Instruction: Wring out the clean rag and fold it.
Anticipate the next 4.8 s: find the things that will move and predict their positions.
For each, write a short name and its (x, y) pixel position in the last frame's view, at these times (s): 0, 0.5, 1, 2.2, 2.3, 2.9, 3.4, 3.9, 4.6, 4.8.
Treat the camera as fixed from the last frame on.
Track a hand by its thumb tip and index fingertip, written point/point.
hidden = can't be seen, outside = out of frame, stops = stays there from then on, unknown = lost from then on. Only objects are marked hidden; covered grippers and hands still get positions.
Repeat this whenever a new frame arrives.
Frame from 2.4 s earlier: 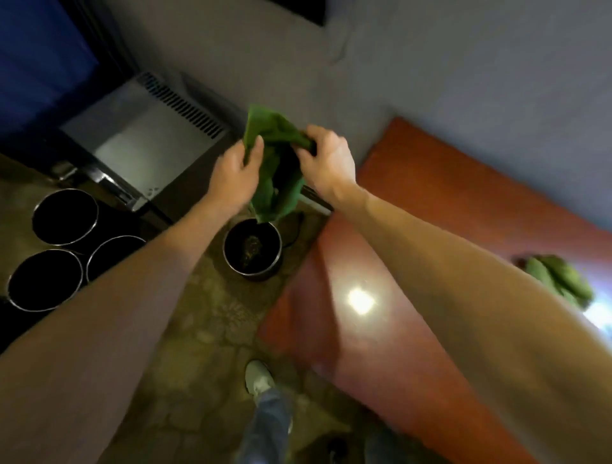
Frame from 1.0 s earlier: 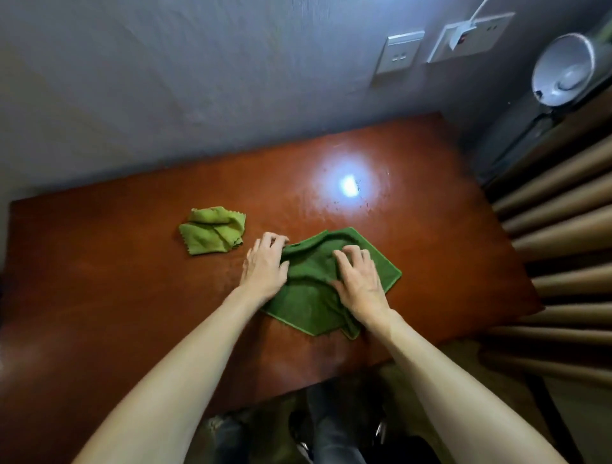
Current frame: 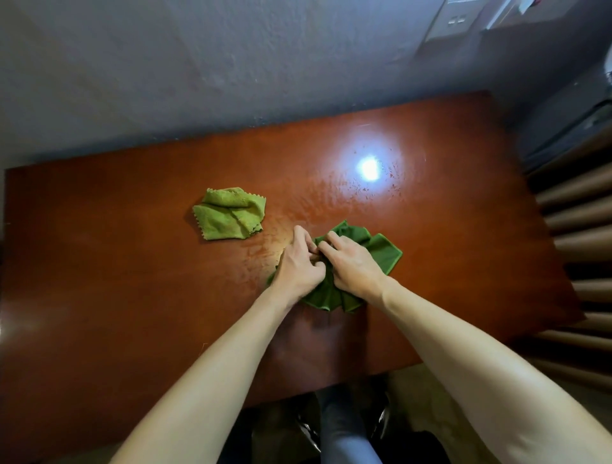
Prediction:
dark green hemmed rag: (342, 268) (341, 243) (340, 240) (218, 295) (216, 253) (93, 295) (213, 291) (177, 293) (106, 251) (94, 264)
left hand: (315, 262)/(309, 247) (253, 246)/(263, 242) (265, 253)/(270, 251) (218, 221)/(225, 226) (190, 213)/(200, 217) (89, 295)/(94, 294) (136, 309)/(141, 302) (117, 287)/(128, 294) (63, 291)/(87, 293) (85, 278)/(111, 279)
right hand: (340, 274)/(327, 257) (367, 232)/(360, 221) (356, 238)/(349, 230) (211, 267)/(215, 263) (215, 236)/(213, 235) (85, 279)/(91, 274) (213, 311)/(222, 288) (180, 313)/(182, 293) (90, 238)/(95, 230) (88, 261)/(97, 252)

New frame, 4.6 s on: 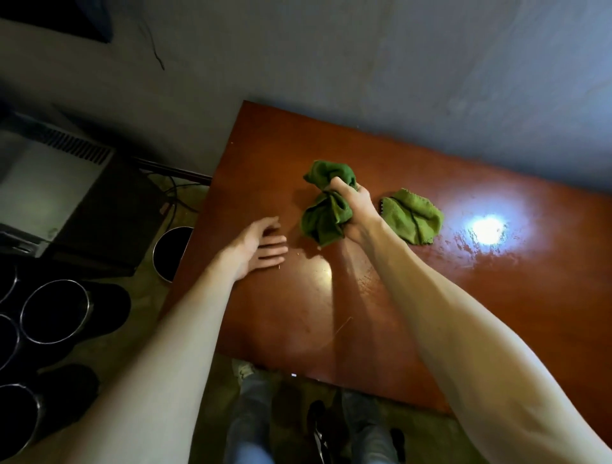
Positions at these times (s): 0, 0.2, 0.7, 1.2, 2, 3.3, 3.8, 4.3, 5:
dark green hemmed rag: (327, 203) (311, 209) (296, 251) (279, 254) (200, 162) (174, 248) (145, 233) (238, 196) (408, 246)
left hand: (276, 219)/(282, 228) (305, 216)/(313, 226) (288, 250)/(294, 238) (261, 252)/(268, 250) (171, 193)/(186, 198) (171, 266)/(174, 263) (132, 242)/(139, 242) (223, 203)/(212, 186) (419, 231)/(393, 204)
right hand: (327, 187)/(325, 183) (311, 204)/(317, 200) (301, 262)/(304, 241) (282, 272)/(288, 249) (194, 172)/(202, 162) (178, 246)/(183, 241) (152, 213)/(157, 208) (261, 178)/(262, 174) (458, 222)/(455, 213)

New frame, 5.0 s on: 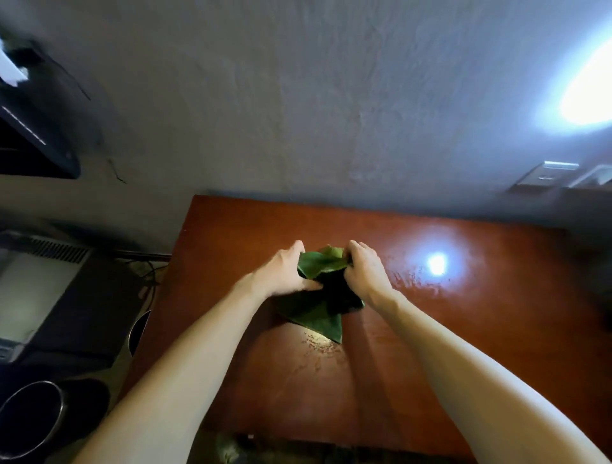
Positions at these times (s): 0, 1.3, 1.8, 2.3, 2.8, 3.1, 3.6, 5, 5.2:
dark green hemmed rag: (318, 295) (254, 283) (250, 252) (256, 273) (254, 255) (220, 221) (180, 180) (167, 198) (171, 202)
left hand: (322, 281)/(302, 262) (265, 262)/(257, 267) (249, 231)/(245, 238) (268, 237)/(258, 243) (255, 226)/(246, 238) (218, 207)/(220, 204) (196, 193)/(189, 202) (211, 230)/(223, 231) (204, 229)/(201, 231)
right hand: (354, 268)/(350, 262) (307, 318)/(305, 290) (327, 285)/(317, 269) (309, 293)/(331, 287) (341, 281)/(340, 290) (330, 236)/(332, 235) (286, 198)/(291, 201) (222, 214)/(218, 214) (238, 224)/(232, 225)

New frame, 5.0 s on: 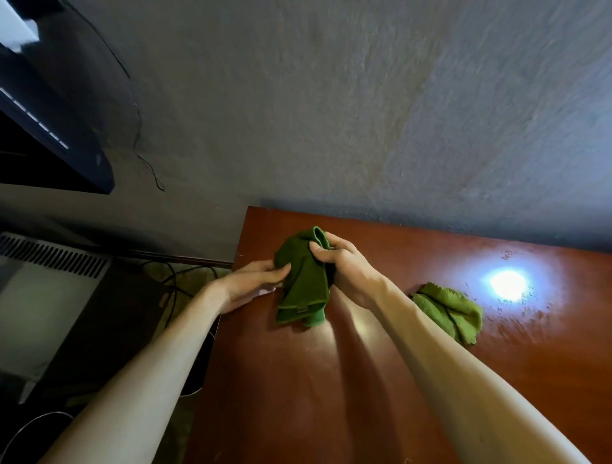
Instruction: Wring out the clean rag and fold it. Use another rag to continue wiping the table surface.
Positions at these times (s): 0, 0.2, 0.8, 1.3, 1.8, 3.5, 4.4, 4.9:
dark green hemmed rag: (305, 275) (299, 277) (296, 248) (386, 272) stops
light green rag with zigzag edges: (449, 312) (449, 312) (449, 312) (446, 319) (503, 343) (329, 245) (275, 226) (284, 239)
left hand: (292, 269)/(300, 265) (279, 264)/(275, 268) (296, 260)/(288, 234) (444, 322)/(435, 305) (501, 318)/(502, 322) (281, 245)/(274, 231) (253, 269)/(240, 252) (251, 269)/(239, 255)
right hand: (310, 248)/(301, 245) (323, 258)/(315, 258) (303, 267)/(308, 240) (460, 322)/(466, 316) (526, 325)/(538, 320) (298, 257)/(305, 231) (244, 233)/(245, 211) (254, 245)/(255, 222)

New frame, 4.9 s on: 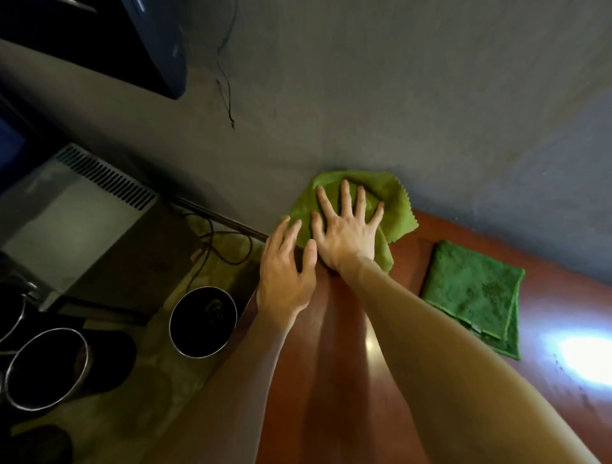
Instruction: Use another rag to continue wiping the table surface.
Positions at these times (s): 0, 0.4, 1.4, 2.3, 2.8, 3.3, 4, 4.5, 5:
dark green hemmed rag: (475, 295) (475, 295) (475, 295) (475, 295) (475, 295) (443, 277) (372, 237) (352, 223) (353, 231)
light green rag with zigzag edges: (354, 218) (332, 281) outside (362, 386) (420, 445) (436, 416) (455, 265) (432, 254) (437, 287)
left hand: (309, 241)/(298, 222) (260, 294)/(256, 276) (238, 325)/(245, 316) (257, 324)/(257, 293) (409, 308)/(401, 282) (412, 254)/(403, 246) (352, 231)/(337, 203) (372, 261)/(368, 223) (372, 275)/(373, 255)
right hand: (316, 216)/(323, 190) (292, 291)/(296, 259) outside (325, 398)/(324, 354) (368, 459)/(359, 408) (403, 428)/(389, 380) (435, 254)/(444, 225) (408, 248)/(415, 220) (409, 283)/(416, 251)

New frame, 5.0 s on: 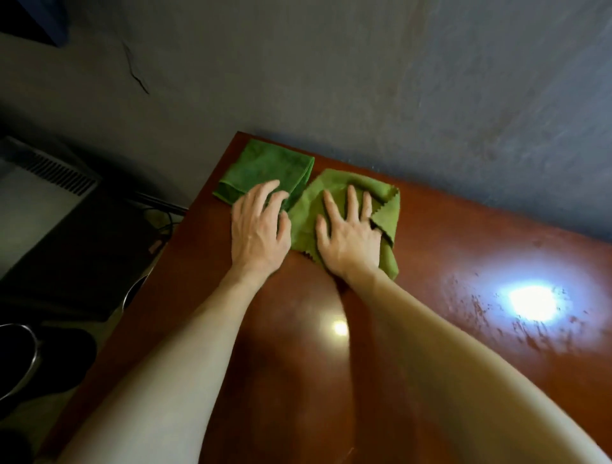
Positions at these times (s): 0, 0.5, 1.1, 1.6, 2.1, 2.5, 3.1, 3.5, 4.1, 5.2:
light green rag with zigzag edges: (346, 222) (310, 291) (274, 329) (406, 455) (307, 425) outside (337, 457) (356, 367) (439, 343) (478, 292)
left hand: (280, 212)/(282, 195) (238, 295)/(229, 272) (238, 297)/(238, 273) (262, 317)/(244, 277) (274, 320)/(261, 287) (285, 327)/(269, 285) (286, 327)/(271, 285) (280, 320)/(273, 285) (284, 318)/(273, 286) (403, 281)/(392, 247)
right hand: (318, 220)/(327, 192) (277, 300)/(274, 264) (237, 331)/(248, 293) (378, 458)/(385, 407) (270, 445)/(281, 389) outside/(350, 447) outside/(297, 411) (315, 380)/(325, 336) (405, 339)/(425, 306) (445, 288)/(458, 260)

